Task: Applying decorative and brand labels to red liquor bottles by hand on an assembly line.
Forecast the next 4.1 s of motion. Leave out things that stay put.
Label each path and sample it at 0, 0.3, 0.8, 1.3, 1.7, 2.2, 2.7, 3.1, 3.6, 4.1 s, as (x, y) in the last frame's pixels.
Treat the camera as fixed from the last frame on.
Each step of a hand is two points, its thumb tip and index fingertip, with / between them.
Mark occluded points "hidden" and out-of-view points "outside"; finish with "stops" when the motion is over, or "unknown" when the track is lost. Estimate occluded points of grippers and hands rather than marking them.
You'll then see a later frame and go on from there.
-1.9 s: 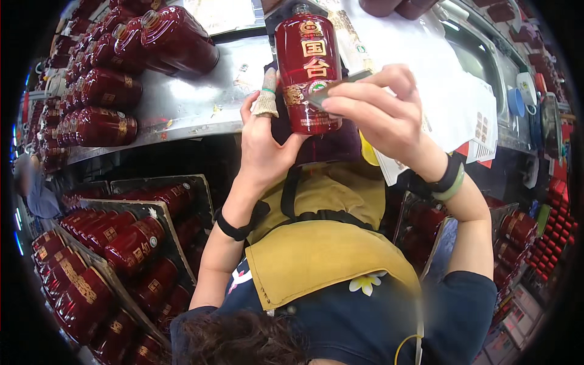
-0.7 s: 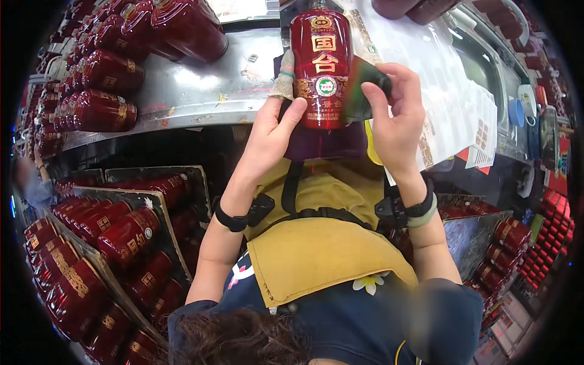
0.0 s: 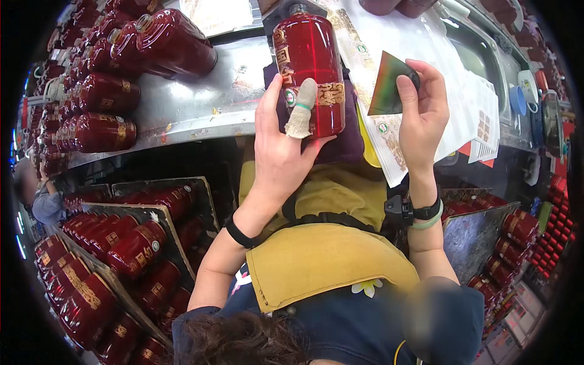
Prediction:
dark green scraper card: (391, 85) (383, 88) (367, 91) (341, 75) (325, 110) (332, 76) (325, 64) (320, 55) (332, 137) (348, 104)
left hand: (319, 130)/(305, 83) (312, 133)/(290, 87) (312, 116)/(334, 89) (305, 129)/(284, 87) (308, 125)/(280, 81) (302, 131)/(280, 87) (312, 129)/(281, 83) (304, 131)/(275, 79) (300, 132)/(280, 82) (300, 132)/(283, 84)
right hand: (402, 78)/(406, 63) (393, 82)/(395, 65) (375, 84)/(376, 67) (356, 98)/(347, 86) (346, 115)/(333, 113) (346, 93)/(335, 85) (329, 132)/(312, 129) (346, 67)/(332, 64) (353, 139)/(341, 144) (363, 136)/(347, 129)

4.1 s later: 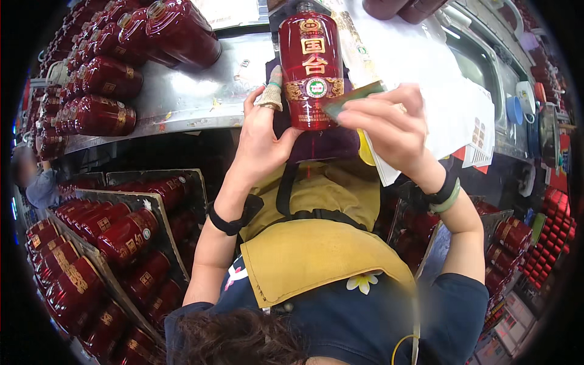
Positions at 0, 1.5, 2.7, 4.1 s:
dark green scraper card: (347, 100) (384, 79) (380, 121) (354, 59)
left hand: (298, 127)/(285, 79) (262, 4)/(241, 4) (295, 86)/(315, 56) (300, 50)/(285, 34)
right hand: (359, 132)/(344, 124) (347, 78)/(357, 61) (346, 117)/(362, 92) (318, 52)/(330, 32)

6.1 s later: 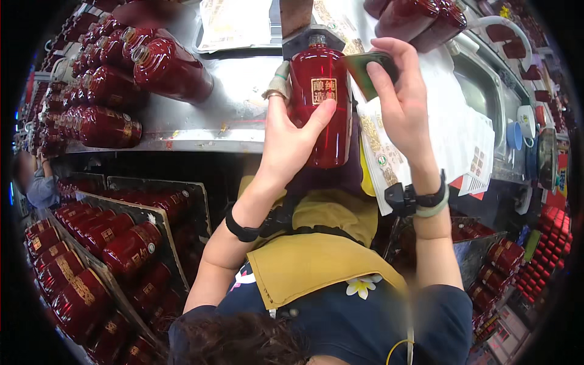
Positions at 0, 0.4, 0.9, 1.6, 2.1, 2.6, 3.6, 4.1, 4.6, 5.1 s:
red liquor bottle: (320, 105) (320, 104) (320, 102) (320, 102) (320, 102) (320, 102) (317, 100) (316, 104) (317, 107) (389, 155)
dark green scraper card: (368, 73) hidden hidden (382, 8) (336, 1) (340, 4) (408, 136) (404, 138) (403, 91) (455, 174)
left hand: (333, 102)/(298, 66) (306, 122)/(269, 81) (212, 120)/(245, 80) (318, 190)/(299, 124) (302, 191)/(280, 126) (302, 194)/(271, 116) (314, 155)/(301, 105) (261, 121)/(250, 70) (335, 75)/(326, 71) (393, 199)/(398, 115)
right hand: (373, 66)/(372, 45) (336, 115)/(316, 103) (334, 141)/(317, 133) (359, 13)/outside (306, 2)/outside outside (389, 120)/(387, 102) (387, 122)/(382, 108) (375, 73)/(370, 64) (417, 164)/(425, 144)

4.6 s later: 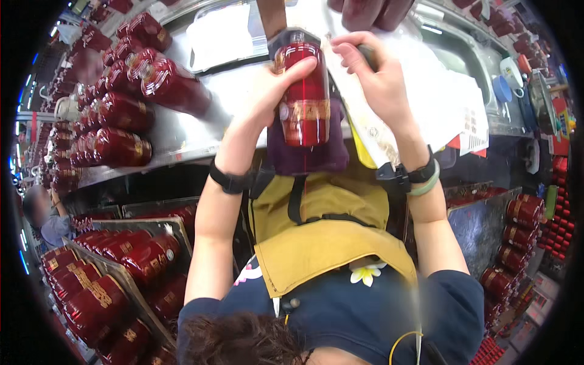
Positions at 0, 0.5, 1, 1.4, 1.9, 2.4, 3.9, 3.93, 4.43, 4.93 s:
red liquor bottle: (302, 93) (368, 108) (126, 148) (94, 11) (169, 14) (175, 12) stops
dark green scraper card: (367, 57) (428, 105) (299, 51) (214, 28) (344, 77) (306, 78) (332, 137) (336, 135) (339, 125) hidden
red liquor bottle: (144, 66) (144, 66) (144, 66) (144, 66) (144, 66) (144, 66) (288, 102) (294, 102) (308, 90) (294, 93)
left hand: (310, 62)/(306, 64) (383, 148)/(366, 74) (148, 133)/(109, 142) unknown
right hand: (339, 49)/(335, 44) (389, 104)/(392, 88) (267, 63)/(255, 51) (195, 45)/(189, 37) (318, 81)/(313, 68) (281, 86)/(273, 74) (301, 157)/(314, 72) (304, 158)/(321, 74) (314, 143)/(332, 77) (460, 104)/(463, 102)

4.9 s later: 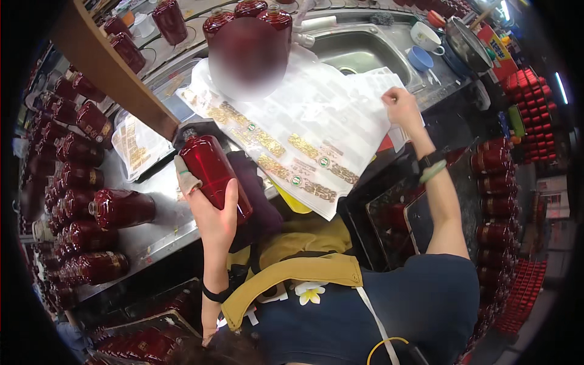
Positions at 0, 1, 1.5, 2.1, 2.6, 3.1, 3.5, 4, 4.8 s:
dark green scraper card: hidden hidden (260, 139) (231, 133) (232, 135) (244, 152) (245, 153) (245, 153) (237, 136)
gold brand name label: hidden (336, 62) (213, 163) (204, 169) stops
left hand: (232, 182)/(190, 157) (255, 221)/(205, 176) (253, 219)/(185, 178) (216, 177)/(194, 158) (217, 177)/(195, 160) (199, 171)/(189, 156) unknown
right hand: (380, 101)/(382, 97) (331, 51)/(333, 49) (232, 150)/(234, 147) (202, 148)/(210, 135) (202, 148)/(209, 136) (215, 160)/(218, 136) (215, 166)/(220, 136) (214, 166)/(221, 136) (223, 140)/(220, 114)

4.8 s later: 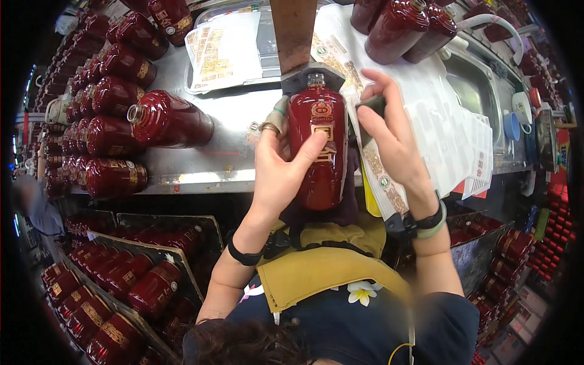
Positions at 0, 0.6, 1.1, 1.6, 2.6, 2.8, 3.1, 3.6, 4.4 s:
dark green scraper card: (370, 114) (338, 60) (365, 140) (338, 86) (393, 177) (435, 136) hidden hidden (389, 197)
gold band label with green seal: (413, 175) (413, 175) (413, 175) (413, 175) (413, 175) (413, 175) (426, 132) (450, 103) (326, 208)
left hand: (320, 131)/(297, 100) (314, 133)/(295, 102) (315, 148)/(291, 106) (296, 138)/(293, 107) (323, 161)/(321, 109) (326, 217)/(324, 152) (298, 219)/(288, 124) (236, 176)/(242, 110) (293, 206)/(299, 181)
right hand: (353, 109)/(360, 78) (345, 68)/(333, 55) (326, 150)/(343, 102) (352, 99)/(344, 73) (377, 171)/(377, 158) (426, 145)/(418, 134) (440, 121)/(433, 103) (460, 93)/(465, 93) (349, 203)/(358, 198)

